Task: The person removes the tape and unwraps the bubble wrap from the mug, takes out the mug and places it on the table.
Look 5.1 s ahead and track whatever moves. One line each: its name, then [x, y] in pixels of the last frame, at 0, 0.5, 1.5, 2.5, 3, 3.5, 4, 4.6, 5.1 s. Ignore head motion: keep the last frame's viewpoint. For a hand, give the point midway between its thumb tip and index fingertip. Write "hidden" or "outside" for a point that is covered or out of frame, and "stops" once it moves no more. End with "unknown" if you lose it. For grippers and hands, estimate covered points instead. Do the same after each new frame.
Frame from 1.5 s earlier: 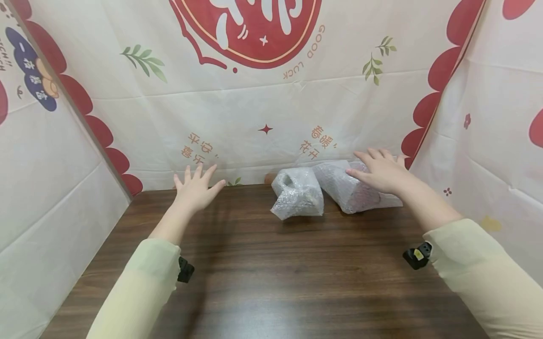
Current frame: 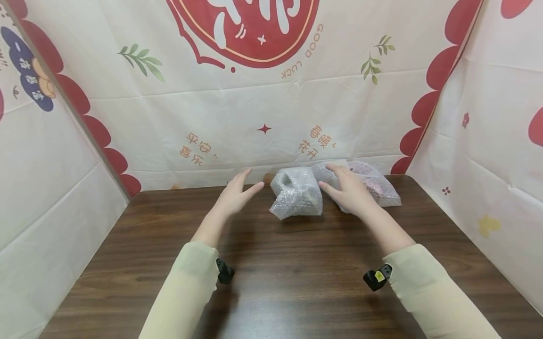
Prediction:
bubble wrap sheet: [297, 194] [297, 194] [297, 194] [297, 192] [296, 192] [295, 192] [293, 191] [289, 192] [286, 198]
left hand: [265, 174] [275, 183] [284, 193] [290, 193] [291, 193] [290, 193] [288, 192] [283, 194] [280, 202]
right hand: [332, 173] [326, 184] [322, 195] [321, 195] [320, 195] [319, 197] [317, 195] [313, 196] [312, 204]

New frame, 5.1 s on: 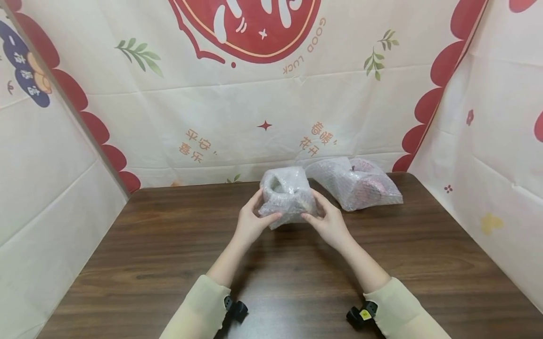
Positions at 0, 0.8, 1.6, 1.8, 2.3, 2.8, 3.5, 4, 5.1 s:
bubble wrap sheet: [287, 196] [284, 211] [283, 221] [283, 222] [285, 223] [286, 222] [287, 225] stops
left hand: [281, 200] [277, 217] [277, 227] [277, 229] [277, 229] [277, 227] [272, 216] [277, 210] [278, 212]
right hand: [313, 202] [311, 218] [310, 229] [310, 231] [312, 232] [314, 230] [317, 219] [303, 219] [296, 224]

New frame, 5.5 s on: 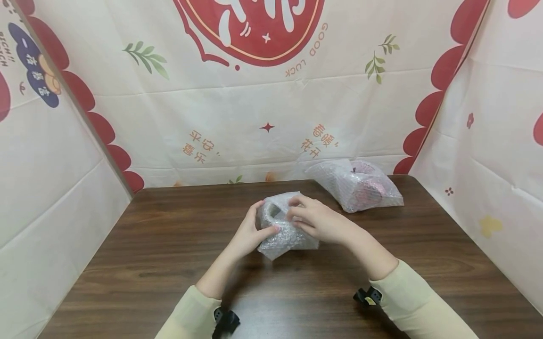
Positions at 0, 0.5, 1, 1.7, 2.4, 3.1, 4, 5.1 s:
right hand: [299, 224] [304, 222] [304, 212] [308, 207] [309, 212] [318, 206] [338, 197] [334, 209]

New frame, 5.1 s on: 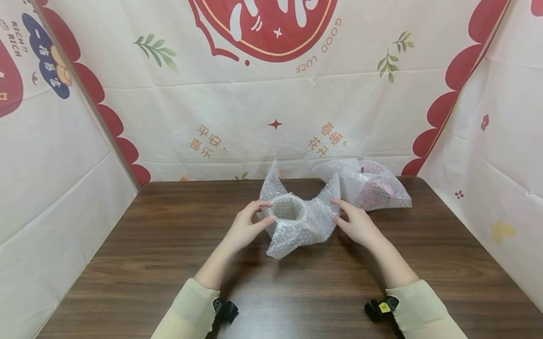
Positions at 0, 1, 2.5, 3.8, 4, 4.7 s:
right hand: [340, 209] [324, 211] [302, 225] [315, 232] [309, 233] [326, 215]

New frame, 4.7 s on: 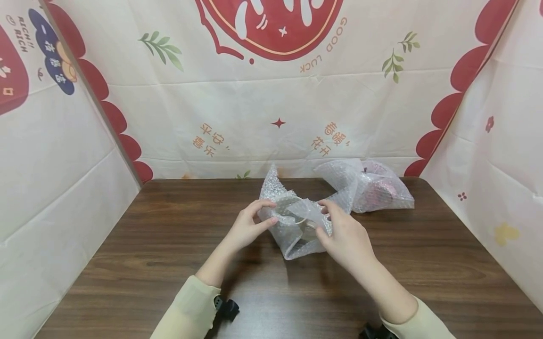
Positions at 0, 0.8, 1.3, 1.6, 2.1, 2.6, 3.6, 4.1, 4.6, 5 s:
left hand: [285, 213] [282, 213] [282, 212] [280, 213] [274, 210] [266, 211] [264, 202] [263, 202] [247, 202] [229, 203]
right hand: [328, 215] [340, 209] [350, 206] [352, 209] [351, 210] [354, 213] [354, 218] [361, 219] [367, 232] [371, 246]

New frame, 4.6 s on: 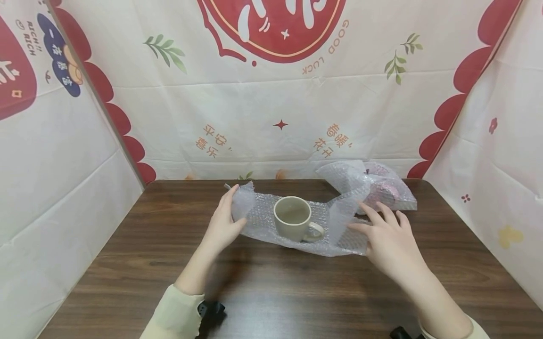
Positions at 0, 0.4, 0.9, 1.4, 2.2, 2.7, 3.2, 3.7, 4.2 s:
bubble wrap sheet: [299, 227] [298, 229] [299, 233] [296, 238] [295, 248] stops
left hand: [250, 203] [231, 204] [231, 217] [243, 239] [239, 250] [239, 250] [245, 241] [259, 223] [274, 216]
right hand: [370, 234] [373, 248] [374, 266] [372, 269] [367, 265] [368, 267] [359, 253] [346, 227] [333, 221]

